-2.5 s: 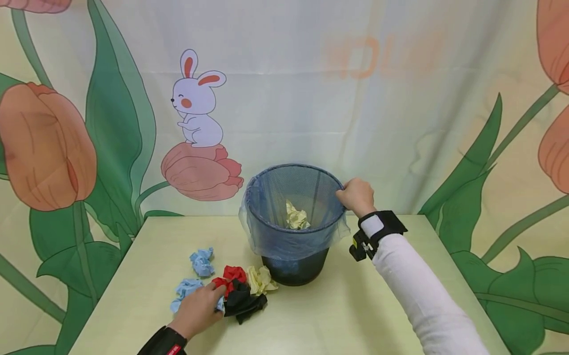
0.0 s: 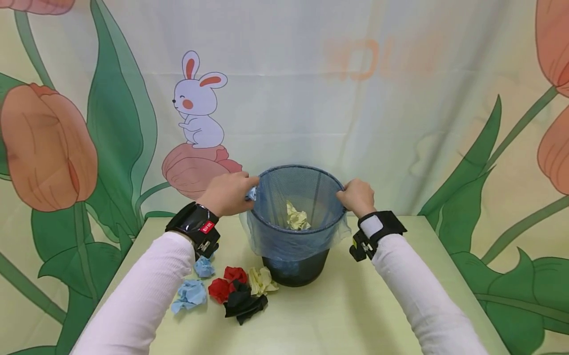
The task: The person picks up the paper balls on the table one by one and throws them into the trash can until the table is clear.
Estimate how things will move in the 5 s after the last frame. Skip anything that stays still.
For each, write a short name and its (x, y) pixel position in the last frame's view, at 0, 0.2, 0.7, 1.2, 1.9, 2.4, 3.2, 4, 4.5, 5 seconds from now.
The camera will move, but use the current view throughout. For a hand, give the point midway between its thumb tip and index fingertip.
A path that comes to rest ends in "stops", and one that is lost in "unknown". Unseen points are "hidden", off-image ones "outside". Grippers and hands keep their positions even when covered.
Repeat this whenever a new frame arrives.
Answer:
light blue paper ball: (251, 194) (259, 192) (277, 193) (291, 188) (297, 188) (297, 190) (289, 228) stops
left hand: (251, 193) (258, 191) (272, 192) (286, 188) (293, 189) (293, 190) (281, 192) (274, 212) (264, 237) (260, 259)

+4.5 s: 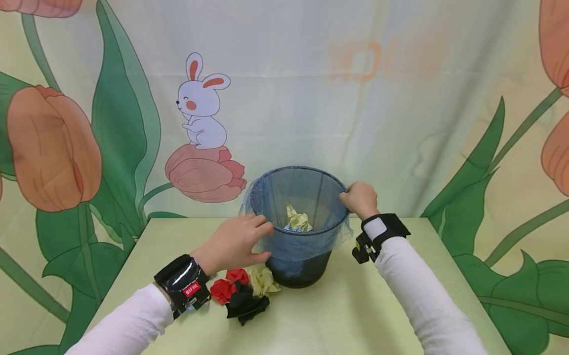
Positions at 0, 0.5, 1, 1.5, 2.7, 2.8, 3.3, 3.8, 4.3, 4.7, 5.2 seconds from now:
black paper ball: (246, 305) (246, 305) (246, 305) (255, 312) (258, 318) (257, 318) (255, 305) (253, 282) (254, 270) (257, 262) (261, 246)
left hand: (266, 237) (263, 260) (257, 280) (259, 293) (260, 306) (259, 305) (255, 292) (253, 272) (254, 261) (257, 253) (261, 237)

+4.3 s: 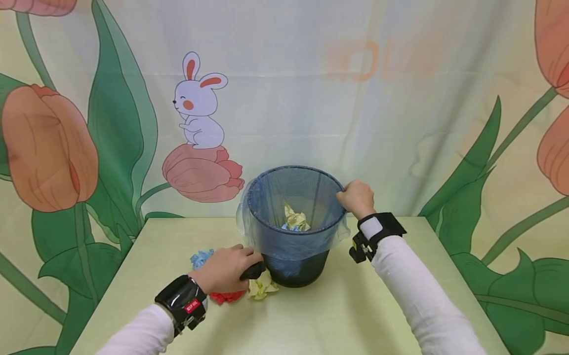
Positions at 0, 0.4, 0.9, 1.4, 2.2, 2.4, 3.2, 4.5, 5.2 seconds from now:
black paper ball: (252, 270) (255, 262) (258, 245) (260, 228) (278, 199) (282, 194) (291, 190) (283, 222) (283, 222)
left hand: (252, 261) (255, 253) (258, 237) (259, 224) (275, 198) (278, 194) (287, 189) (287, 187) (283, 196)

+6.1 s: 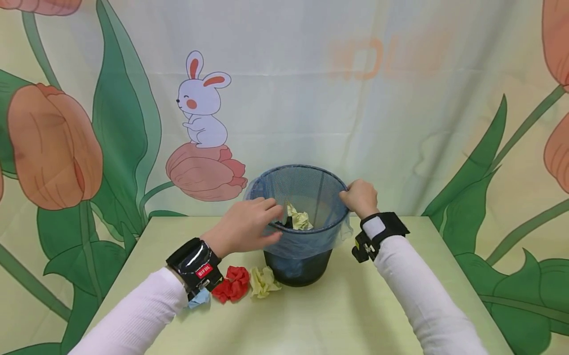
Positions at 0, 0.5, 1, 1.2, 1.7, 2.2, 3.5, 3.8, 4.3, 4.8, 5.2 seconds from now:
pale yellow paper ball: (264, 282) (264, 282) (264, 282) (264, 282) (272, 287) (271, 290) (268, 296) (267, 297) (269, 293) (274, 289) (280, 287)
left hand: (274, 222) (272, 247) (270, 264) (272, 270) (271, 276) (270, 282) (263, 284) (262, 283) (262, 279) (268, 277) (272, 274)

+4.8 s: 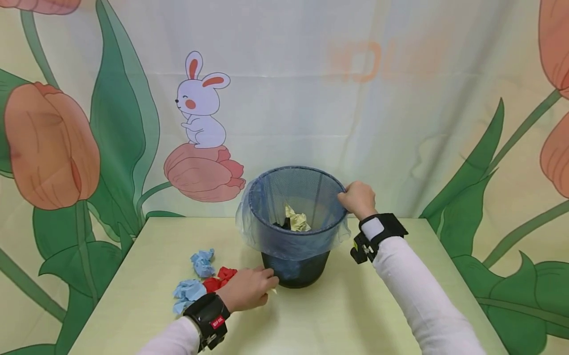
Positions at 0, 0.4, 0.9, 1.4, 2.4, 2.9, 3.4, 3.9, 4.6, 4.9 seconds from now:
pale yellow paper ball: (272, 290) (277, 289) (276, 279) (275, 261) (281, 230) (283, 214) (286, 202) (293, 197) (297, 190) (296, 188)
left hand: (265, 278) (270, 275) (269, 265) (269, 250) (274, 223) (276, 211) (279, 201) (287, 197) (292, 192) (292, 190)

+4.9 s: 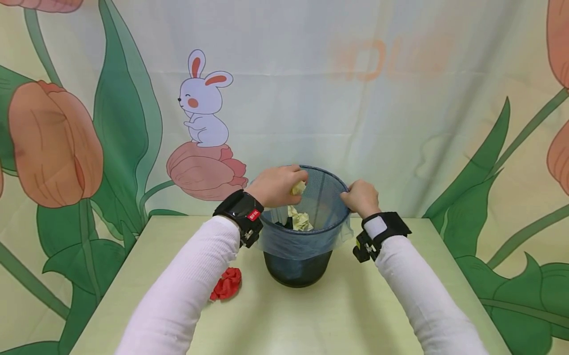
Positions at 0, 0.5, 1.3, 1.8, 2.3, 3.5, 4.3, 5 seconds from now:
pale yellow paper ball: (299, 187) (321, 227) stops
red paper ball: (227, 284) (227, 284) (227, 284) (227, 284) (227, 284) (233, 280) (239, 289) (243, 292)
left hand: (294, 189) (293, 189) (271, 198) (250, 207) (240, 230) (241, 266) (242, 276) (245, 279)

